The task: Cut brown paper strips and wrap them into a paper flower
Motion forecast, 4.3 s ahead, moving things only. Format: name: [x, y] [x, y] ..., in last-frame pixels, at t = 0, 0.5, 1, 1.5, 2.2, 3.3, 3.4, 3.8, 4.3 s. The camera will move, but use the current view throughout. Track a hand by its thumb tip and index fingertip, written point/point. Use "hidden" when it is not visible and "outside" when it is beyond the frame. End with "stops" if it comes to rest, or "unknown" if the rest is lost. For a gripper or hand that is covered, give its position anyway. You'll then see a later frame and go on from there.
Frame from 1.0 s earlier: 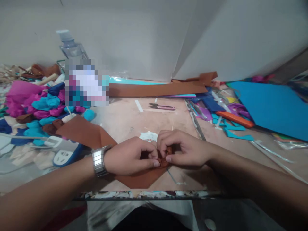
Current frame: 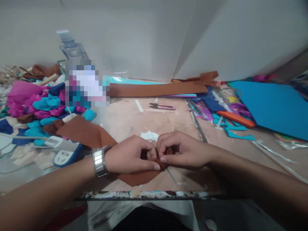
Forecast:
brown paper strip with twisted folds: [139, 178] [141, 174] [142, 173] [143, 173] [148, 171] [150, 168] stops
left hand: [162, 169]/[151, 166] [161, 160]/[156, 161] [160, 156]/[153, 160] [160, 159]/[151, 163] [159, 158]/[155, 162] [159, 154]/[143, 160] [159, 154]/[144, 160] [155, 151]/[146, 158] [157, 154]/[151, 161]
right hand: [161, 162]/[164, 163] [161, 156]/[161, 159] [161, 154]/[159, 157] [161, 157]/[158, 161] [162, 155]/[162, 159] [159, 149]/[156, 150] [159, 148]/[157, 149] [160, 146]/[157, 147] [161, 145]/[156, 148]

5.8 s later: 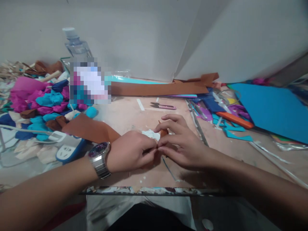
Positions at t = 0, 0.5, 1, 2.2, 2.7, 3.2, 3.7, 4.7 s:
brown paper strip with twisted folds: [151, 163] [155, 162] [156, 161] [155, 161] [148, 169] [148, 169] stops
left hand: [158, 150]/[149, 157] [158, 150]/[149, 155] [160, 151]/[154, 156] [156, 171]/[148, 166] [160, 156]/[144, 160] [161, 155]/[144, 161] [160, 154]/[149, 161] [161, 154]/[148, 161]
right hand: [161, 146]/[160, 149] [163, 147]/[160, 151] [163, 148]/[161, 152] [160, 151]/[164, 156] [161, 155]/[160, 157] [161, 153]/[160, 155] [163, 152]/[162, 156] [162, 150]/[161, 151]

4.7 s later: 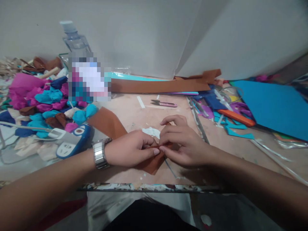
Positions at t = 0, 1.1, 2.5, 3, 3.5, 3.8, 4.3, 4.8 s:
brown paper strip with twisted folds: [150, 164] [149, 162] [149, 162] [150, 160] [150, 160] [150, 160] [152, 160] [155, 158]
left hand: [162, 151]/[148, 158] [148, 153]/[161, 158] [162, 144]/[151, 157] [159, 144]/[151, 155] [161, 143]/[152, 154] [161, 143]/[153, 153] [160, 145]/[152, 149] [157, 145]/[153, 148]
right hand: [162, 148]/[162, 148] [162, 145]/[157, 146] [162, 144]/[159, 145] [162, 142]/[159, 143] [163, 140]/[159, 142] [162, 140]/[160, 143] [163, 141]/[161, 145] [164, 143]/[162, 148]

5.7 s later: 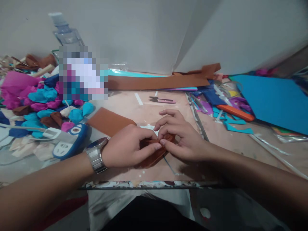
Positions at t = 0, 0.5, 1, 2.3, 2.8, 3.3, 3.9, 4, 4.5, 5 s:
left hand: [161, 145]/[154, 150] [159, 146]/[155, 150] [157, 144]/[155, 150] [156, 149]/[144, 153] [148, 147]/[149, 153] [149, 150]/[150, 154] [154, 146]/[148, 154] [154, 145]/[150, 154] [150, 144]/[145, 152] [150, 141]/[145, 148]
right hand: [163, 141]/[160, 143] [163, 143]/[163, 147] [163, 143]/[162, 145] [162, 142]/[161, 145] [161, 142]/[158, 144] [160, 141]/[154, 143] [160, 141]/[159, 142] [162, 140]/[161, 142] [163, 141]/[163, 144] [164, 138]/[164, 141]

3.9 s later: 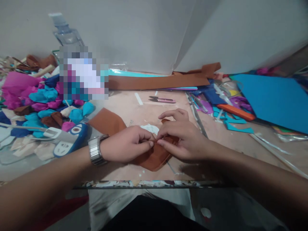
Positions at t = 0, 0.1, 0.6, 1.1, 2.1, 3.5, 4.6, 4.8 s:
brown paper strip with twisted folds: [152, 158] [152, 158] [153, 157] [153, 153] [151, 156] [151, 154] [153, 154] [156, 153]
left hand: [154, 145]/[148, 153] [154, 145]/[150, 153] [150, 144]/[145, 152] [150, 141]/[145, 148] [146, 146]/[150, 149] [158, 139]/[153, 147] [159, 142]/[153, 148] [155, 142]/[150, 148]

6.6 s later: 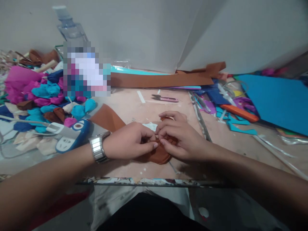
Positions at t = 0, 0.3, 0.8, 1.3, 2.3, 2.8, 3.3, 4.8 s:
brown paper strip with twisted folds: [157, 155] [157, 156] [153, 157] [152, 158] [154, 157] [156, 149] [155, 153] [153, 156]
left hand: [157, 146]/[148, 152] [160, 146]/[150, 151] [159, 145]/[149, 151] [158, 147]/[155, 152] [155, 145]/[150, 153] [149, 142]/[141, 149] [149, 142]/[143, 148] [158, 146]/[156, 150]
right hand: [162, 139]/[161, 142] [163, 140]/[163, 143] [162, 139]/[160, 141] [162, 138]/[156, 141] [163, 140]/[163, 144] [169, 132]/[168, 136] [163, 139]/[163, 140] [160, 138]/[155, 140]

